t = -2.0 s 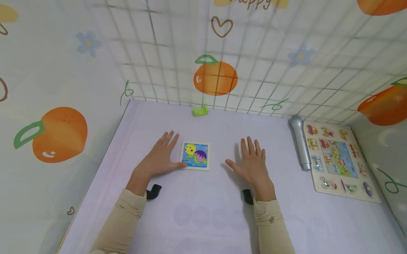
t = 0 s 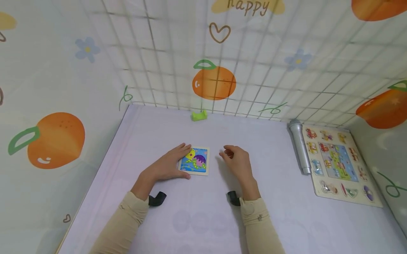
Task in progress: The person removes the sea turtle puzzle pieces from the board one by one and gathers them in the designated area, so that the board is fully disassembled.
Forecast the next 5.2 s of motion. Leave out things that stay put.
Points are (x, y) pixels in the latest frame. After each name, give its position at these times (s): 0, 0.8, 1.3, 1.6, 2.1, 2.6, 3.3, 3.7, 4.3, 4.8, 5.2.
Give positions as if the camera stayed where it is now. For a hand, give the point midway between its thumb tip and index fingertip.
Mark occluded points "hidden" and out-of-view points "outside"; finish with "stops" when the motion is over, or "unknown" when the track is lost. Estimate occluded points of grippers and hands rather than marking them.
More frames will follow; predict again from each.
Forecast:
blue corner puzzle piece with purple tab: (203, 153) (203, 153) (203, 153) (203, 153) (203, 153) (203, 153) (204, 153) (204, 152) (206, 149) (218, 146) (238, 145)
right hand: (221, 150) (206, 152) (205, 152) (204, 152) (205, 151) (205, 151) (204, 150) (203, 150) (208, 147) (221, 143) (240, 141)

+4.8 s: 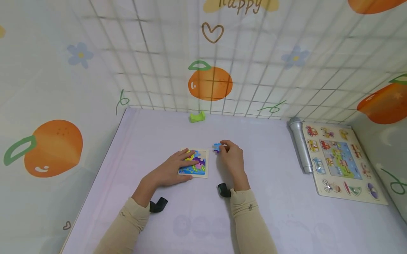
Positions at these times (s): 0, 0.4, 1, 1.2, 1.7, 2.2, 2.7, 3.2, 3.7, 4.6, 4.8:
blue corner puzzle piece with purple tab: (217, 147) (237, 145) (261, 142) (269, 142) stops
right hand: (219, 144) (239, 142) (264, 139) (271, 139) (273, 138) (273, 140) (273, 141) (272, 140) (273, 140) (239, 140) (229, 143)

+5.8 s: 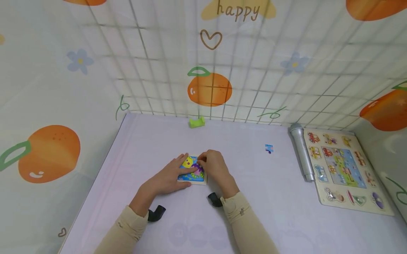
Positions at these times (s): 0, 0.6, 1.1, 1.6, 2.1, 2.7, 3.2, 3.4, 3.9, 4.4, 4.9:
blue and yellow edge puzzle piece: (193, 161) (193, 161) (193, 161) (193, 161) (193, 161) (193, 160) (198, 154) (209, 149) (231, 145) (247, 146) (254, 146)
right hand: (197, 161) (197, 161) (196, 160) (196, 160) (196, 160) (196, 160) (202, 154) (213, 150) (236, 144) (252, 144) (259, 144)

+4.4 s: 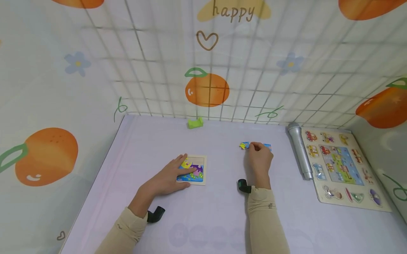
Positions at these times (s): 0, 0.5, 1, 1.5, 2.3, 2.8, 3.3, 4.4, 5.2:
right hand: (250, 144) (257, 144) (257, 144) (257, 145) (246, 143) (229, 145) (220, 146) (188, 159) (187, 158)

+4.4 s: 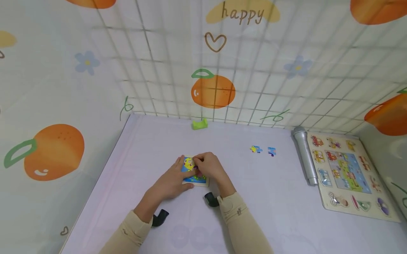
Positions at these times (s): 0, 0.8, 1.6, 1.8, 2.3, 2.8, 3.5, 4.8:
corner puzzle piece with yellow turtle head: (188, 162) (188, 162) (187, 161) (188, 160) (205, 152) (231, 147) (241, 147) (241, 146)
right hand: (192, 160) (191, 159) (188, 157) (191, 155) (208, 148) (234, 143) (243, 143) (239, 147)

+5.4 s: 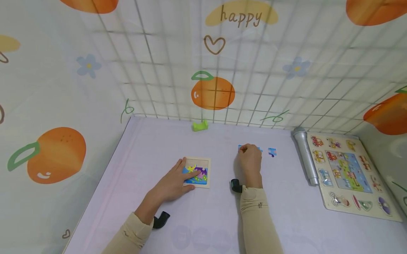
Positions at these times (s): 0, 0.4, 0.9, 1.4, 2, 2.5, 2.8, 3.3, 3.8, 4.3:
purple turtle shell puzzle piece: (203, 171) (203, 171) (203, 171) (203, 171) (203, 171) (203, 171) (203, 171) (203, 171) (203, 169) (227, 165)
right hand: (239, 150) (239, 150) (235, 148) (211, 159) (204, 171) (204, 172) (203, 172) (202, 169) (207, 165) (229, 161)

